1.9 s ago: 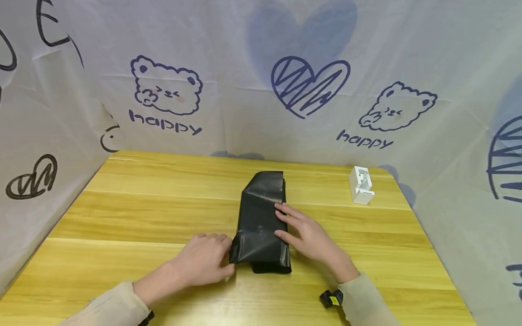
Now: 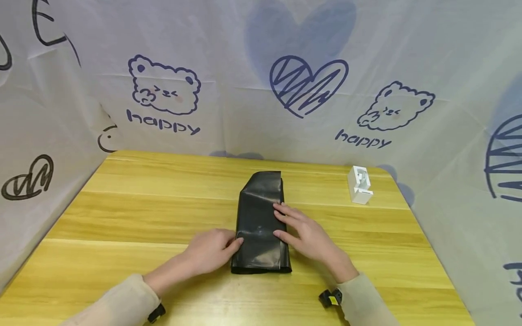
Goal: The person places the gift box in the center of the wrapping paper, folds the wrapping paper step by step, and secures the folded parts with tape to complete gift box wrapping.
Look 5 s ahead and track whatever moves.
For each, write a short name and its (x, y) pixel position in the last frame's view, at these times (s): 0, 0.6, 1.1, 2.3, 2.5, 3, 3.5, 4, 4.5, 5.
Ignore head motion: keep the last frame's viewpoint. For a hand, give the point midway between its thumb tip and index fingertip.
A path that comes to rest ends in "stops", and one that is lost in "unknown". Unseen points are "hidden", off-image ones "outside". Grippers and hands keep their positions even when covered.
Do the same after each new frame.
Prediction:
left hand: (236, 242) (234, 247) (234, 255) (237, 207) (244, 182) (249, 181) (244, 175) (240, 187) stops

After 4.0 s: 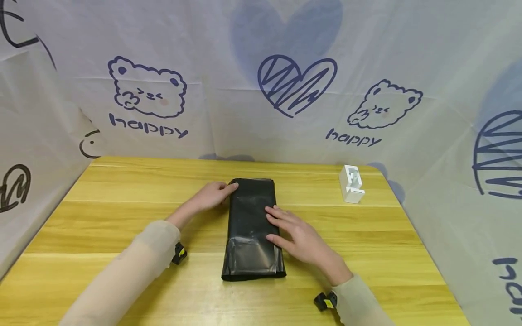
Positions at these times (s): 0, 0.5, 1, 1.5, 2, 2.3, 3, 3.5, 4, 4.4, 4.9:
left hand: (231, 190) (232, 190) (234, 187) (234, 184) (234, 182) (233, 185) (233, 193) (250, 216) unknown

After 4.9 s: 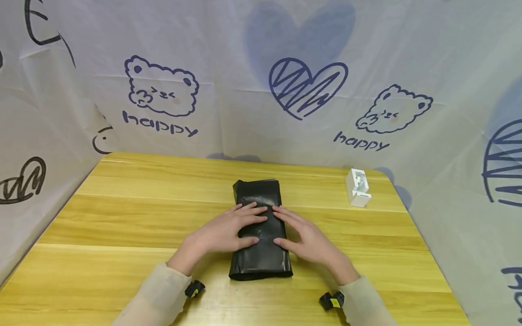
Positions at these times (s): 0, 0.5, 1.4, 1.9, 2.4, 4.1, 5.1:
right hand: (271, 222) (270, 225) (363, 187) (359, 190) (360, 191) (355, 209) (356, 209)

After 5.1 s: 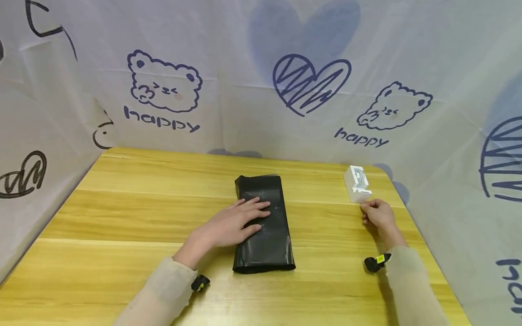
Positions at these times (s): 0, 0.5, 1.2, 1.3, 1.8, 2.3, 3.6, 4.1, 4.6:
piece of clear tape: (362, 197) (356, 206) (284, 207) (280, 206) stops
right hand: (355, 205) (350, 208) (291, 210) (286, 208) (282, 206) (283, 209) (285, 212) (287, 215) (280, 209)

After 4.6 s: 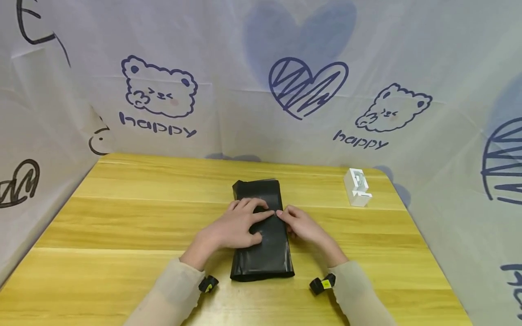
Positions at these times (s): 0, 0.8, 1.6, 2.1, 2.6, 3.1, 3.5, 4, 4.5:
left hand: (267, 219) (267, 219) (252, 226) (249, 225) stops
right hand: (278, 214) (280, 214) (268, 224) (263, 230) (262, 227) stops

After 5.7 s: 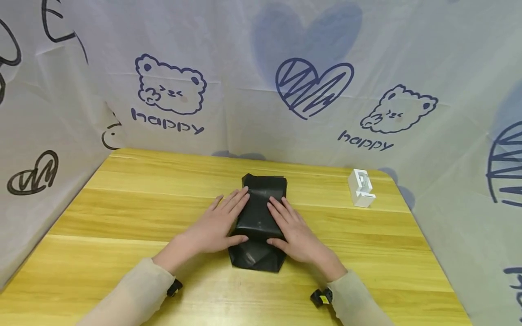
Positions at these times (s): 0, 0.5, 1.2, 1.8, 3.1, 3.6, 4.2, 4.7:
left hand: (248, 214) (231, 227) (232, 229) (231, 235) (229, 247) (238, 245) (267, 215) (267, 216)

